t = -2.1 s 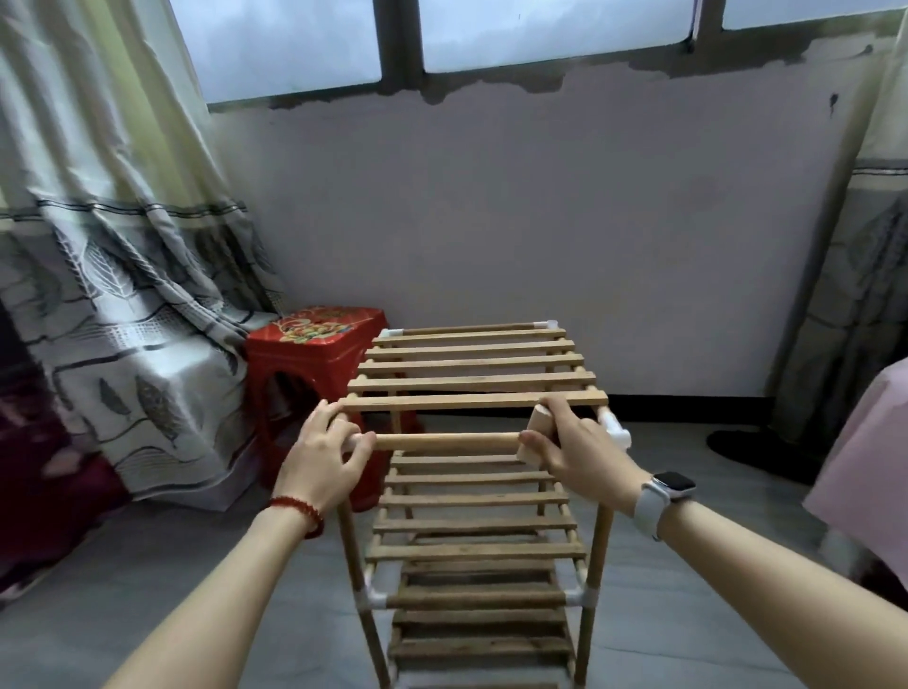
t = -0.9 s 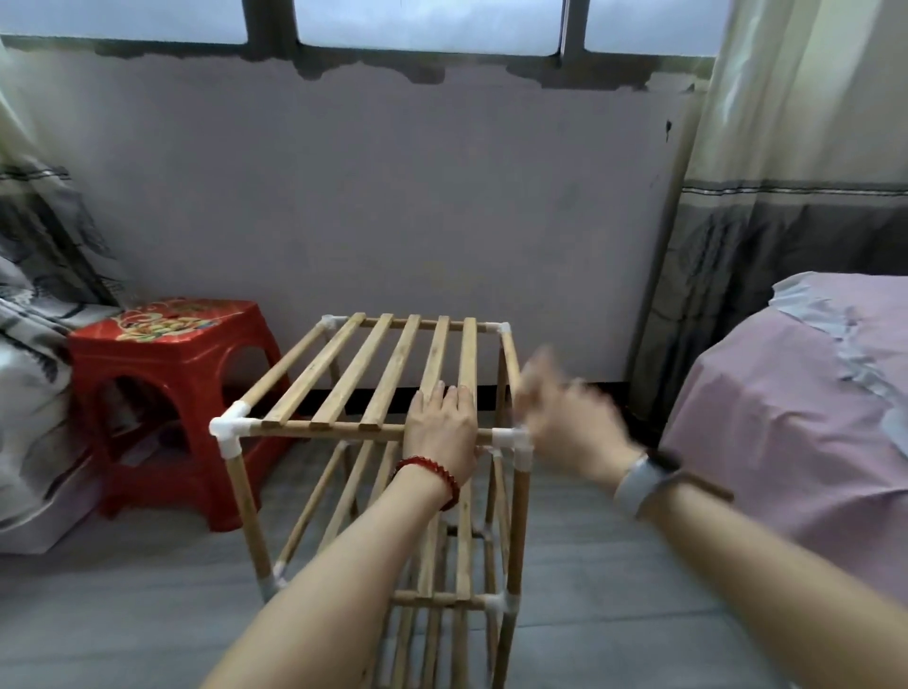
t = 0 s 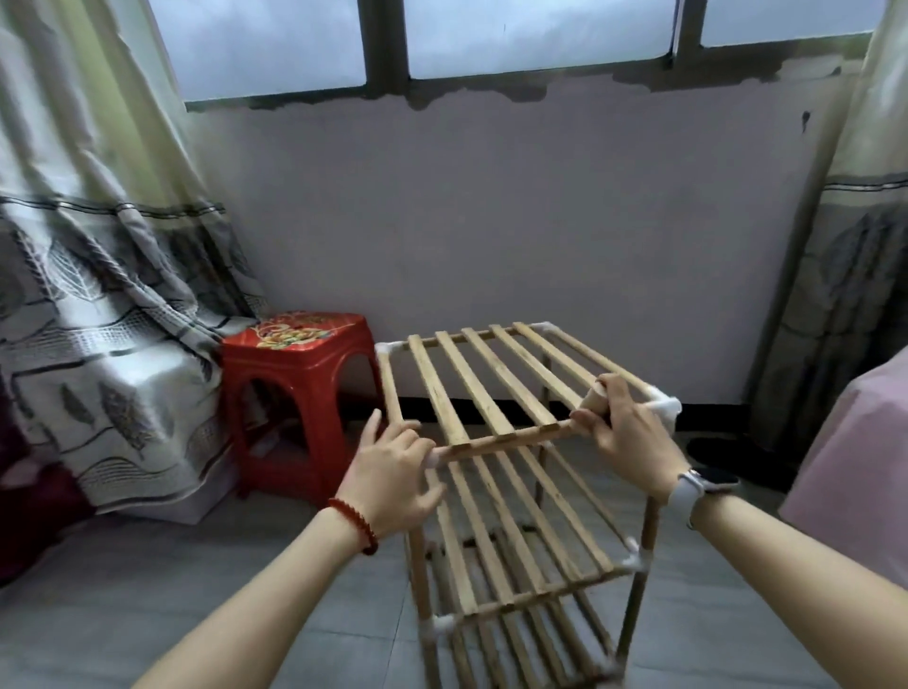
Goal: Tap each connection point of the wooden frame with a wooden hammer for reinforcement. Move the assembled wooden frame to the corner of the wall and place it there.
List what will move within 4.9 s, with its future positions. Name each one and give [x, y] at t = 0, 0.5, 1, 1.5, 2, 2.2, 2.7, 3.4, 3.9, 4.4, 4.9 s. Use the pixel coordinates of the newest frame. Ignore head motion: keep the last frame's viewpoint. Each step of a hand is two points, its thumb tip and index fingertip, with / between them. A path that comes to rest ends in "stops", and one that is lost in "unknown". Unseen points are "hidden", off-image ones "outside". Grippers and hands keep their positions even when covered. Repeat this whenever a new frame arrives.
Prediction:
wooden slatted shelf rack: [518, 504] [469, 504] [488, 490] [488, 491] [516, 496] [516, 496] [516, 496] [516, 496] [516, 496] [516, 496] [513, 518]
small wooden mallet: [592, 405] [607, 375] [676, 387] [677, 342] [508, 387] [351, 405] [139, 621] [254, 581] [256, 591] stops
left hand: [445, 477]/[436, 454] [615, 511]/[579, 408] [601, 468]/[571, 391] [583, 468]/[568, 391] [481, 435]/[494, 434] [319, 466]/[345, 487] [111, 684]/[123, 674] [246, 630]/[246, 597] [276, 644]/[276, 617] [382, 630]/[369, 580] [396, 601]/[385, 562]
right hand: [576, 410]/[590, 403] [592, 366]/[603, 361] [657, 382]/[676, 377] [647, 351]/[668, 342] [497, 339]/[515, 334] [343, 356]/[370, 359] [217, 603]/[224, 587] [281, 648]/[294, 602] [301, 648]/[304, 634] [476, 675]/[476, 676] [615, 644]/[614, 633]

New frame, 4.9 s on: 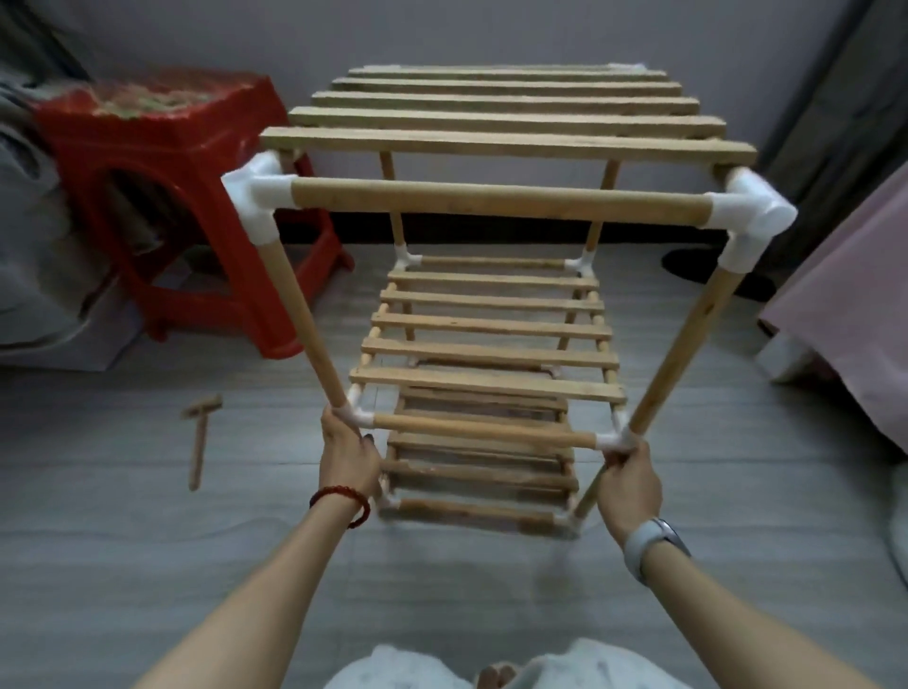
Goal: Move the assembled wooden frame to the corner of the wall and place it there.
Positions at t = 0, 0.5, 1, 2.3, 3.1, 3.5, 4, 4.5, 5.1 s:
wooden slatted shelf rack: [490, 334] [478, 320] [458, 367] [470, 270] [472, 244] [451, 263] [431, 311] [440, 301] [434, 336]
left hand: [363, 431]/[344, 392] [346, 328]/[323, 264] [351, 333]/[350, 305] [365, 13]/outside [433, 340]/[409, 209] [389, 288]/[383, 188] [347, 192]/[350, 161] [363, 117]/[338, 103] [350, 166]/[364, 133]
right hand: [616, 450]/[613, 439] [629, 305]/[637, 273] [562, 308]/[562, 277] [465, 8]/outside [468, 327]/[431, 206] [445, 285]/[403, 194] [381, 183]/[365, 168] [392, 128]/[387, 112] [388, 131]/[422, 163]

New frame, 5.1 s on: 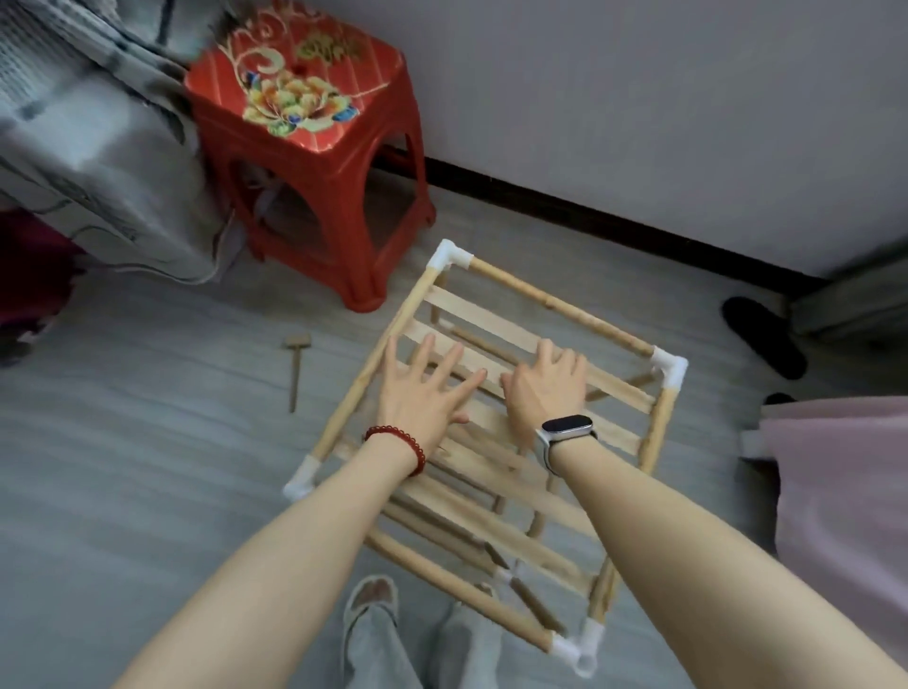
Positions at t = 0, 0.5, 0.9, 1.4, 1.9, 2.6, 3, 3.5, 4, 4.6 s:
wooden slatted shelf rack: [490, 448] [452, 472] [446, 480] [414, 495] outside hidden hidden hidden hidden hidden
left hand: [472, 402]/[487, 358] [386, 462]/[329, 404] [372, 475]/[258, 479] [316, 477]/[199, 455] outside unknown
right hand: [505, 366]/[522, 374] [528, 409]/[530, 370] [512, 409]/[543, 337] [495, 440]/[542, 355] [91, 569]/[146, 330] unknown

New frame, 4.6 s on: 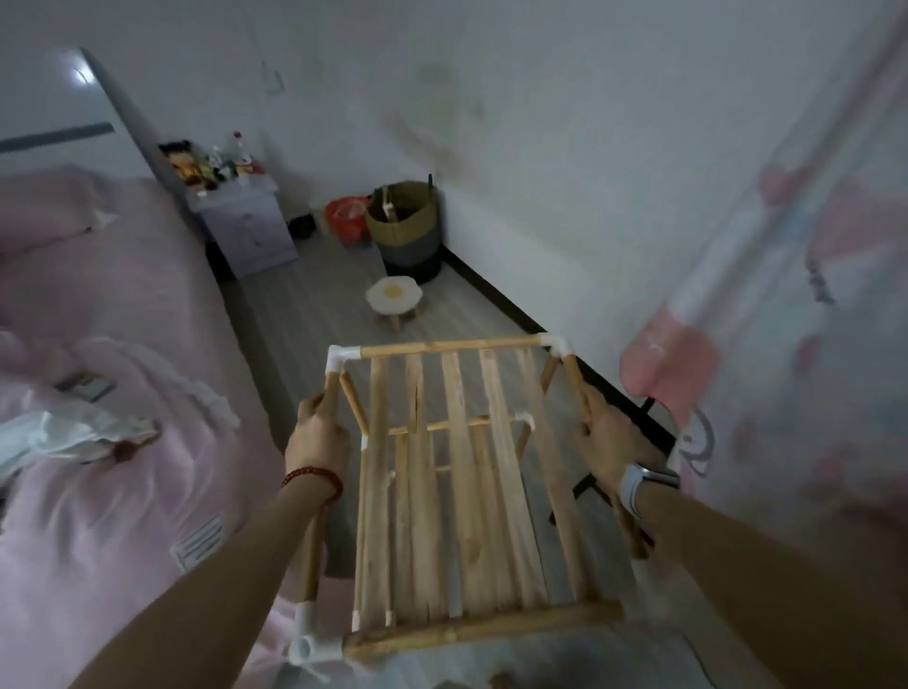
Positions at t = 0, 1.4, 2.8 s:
wooden slatted shelf rack: [457, 483] [447, 205] [525, 265]
left hand: [326, 424]/[334, 368] [409, 183]/[415, 167] [519, 245]/[522, 231]
right hand: [578, 422]/[578, 363] [503, 205]/[511, 191] [563, 286]/[585, 278]

